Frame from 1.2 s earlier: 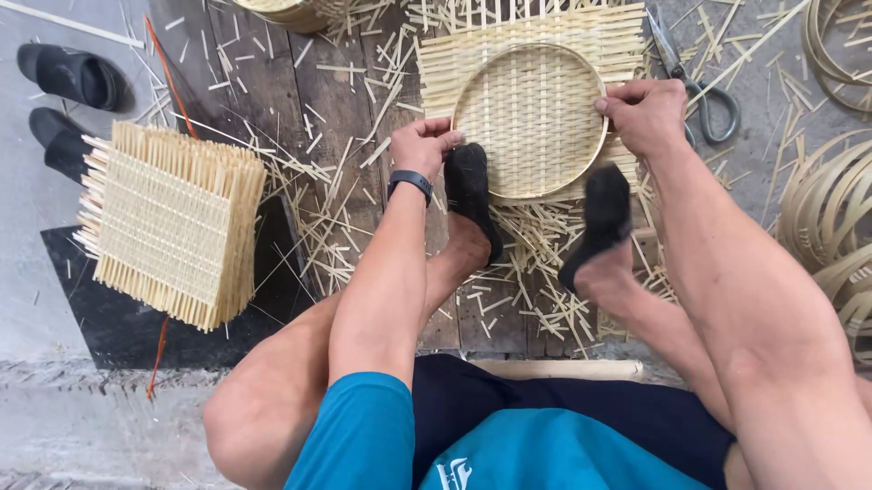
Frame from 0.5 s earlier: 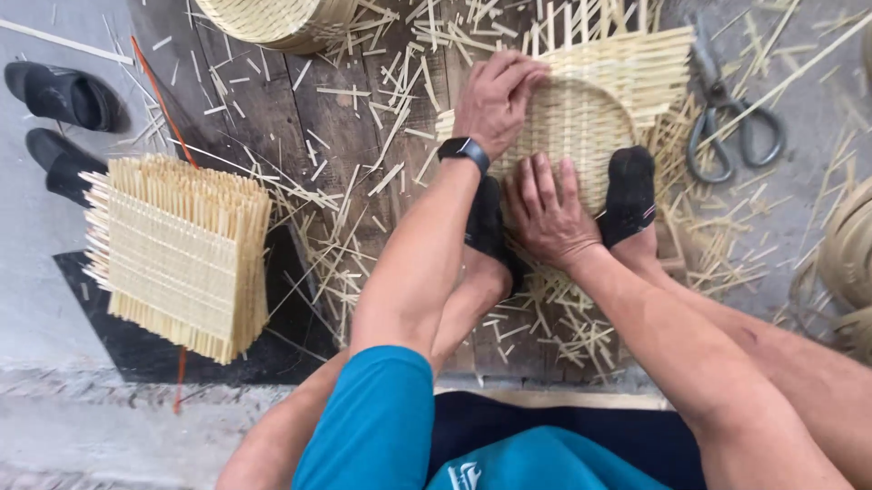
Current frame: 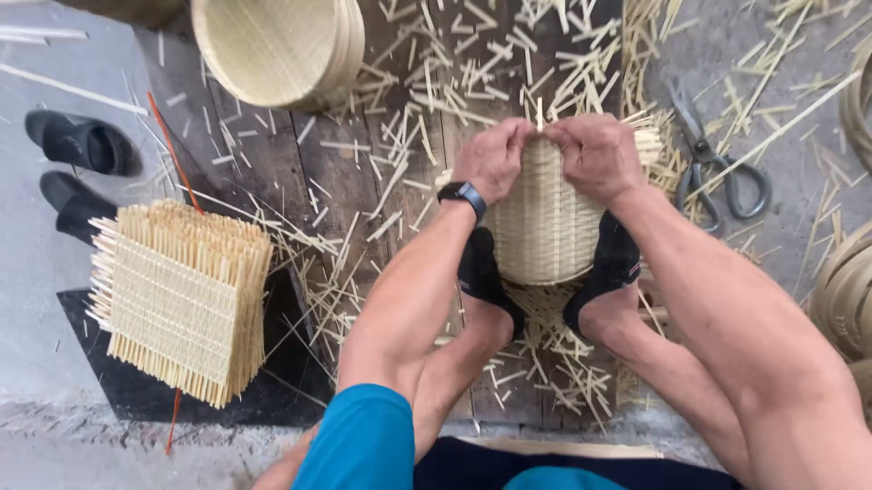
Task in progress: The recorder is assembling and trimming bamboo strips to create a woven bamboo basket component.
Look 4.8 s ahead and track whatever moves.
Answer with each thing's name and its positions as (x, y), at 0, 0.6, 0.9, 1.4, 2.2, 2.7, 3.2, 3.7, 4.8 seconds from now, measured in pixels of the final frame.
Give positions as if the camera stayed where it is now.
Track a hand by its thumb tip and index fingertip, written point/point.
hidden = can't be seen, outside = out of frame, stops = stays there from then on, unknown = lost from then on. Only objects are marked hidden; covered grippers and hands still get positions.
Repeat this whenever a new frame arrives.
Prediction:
woven bamboo mat: (544, 207) (535, 205) (552, 222) (528, 224) (529, 181) (550, 198) (536, 204) (533, 207) (555, 224)
bamboo hoop: (544, 211) (535, 210) (552, 226) (528, 229) hidden hidden hidden hidden hidden
round wooden basket mould: hidden hidden hidden hidden (528, 182) (542, 208) (533, 207) (531, 212) (553, 228)
large metal scissors: (708, 161) (708, 161) (708, 161) (708, 161) (708, 161) (696, 210) (674, 268) (651, 233) (653, 218)
long thin bamboo strip: (771, 137) (771, 137) (771, 137) (771, 137) (771, 137) (751, 199) (768, 242) (677, 178) (732, 126)
left hand: (529, 122)/(530, 119) (524, 128)/(510, 146) (494, 158)/(470, 149) (457, 171)/(445, 175) (496, 239)/(511, 227) (565, 234)/(524, 169) (566, 212)/(498, 192) (563, 215)/(493, 204) (556, 260)/(526, 201)
right hand: (553, 130)/(548, 132) (566, 120)/(571, 148) (502, 149)/(525, 138) (506, 163)/(537, 115) (687, 175)/(735, 143) (678, 242)/(674, 235) (641, 284)/(682, 258) (643, 251)/(680, 231) (667, 201)/(685, 190)

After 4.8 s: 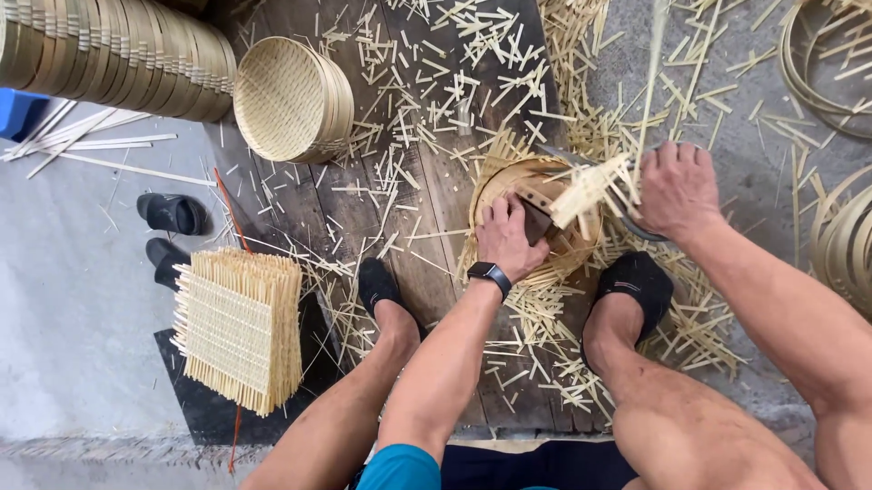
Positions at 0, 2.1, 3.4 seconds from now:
long thin bamboo strip: (650, 93) (648, 94) (636, 104)
left hand: (542, 244)/(507, 194) (551, 261)/(530, 182) (543, 251)/(542, 209)
right hand: (643, 177)/(663, 166) (648, 188)/(665, 184) (650, 196)/(661, 178)

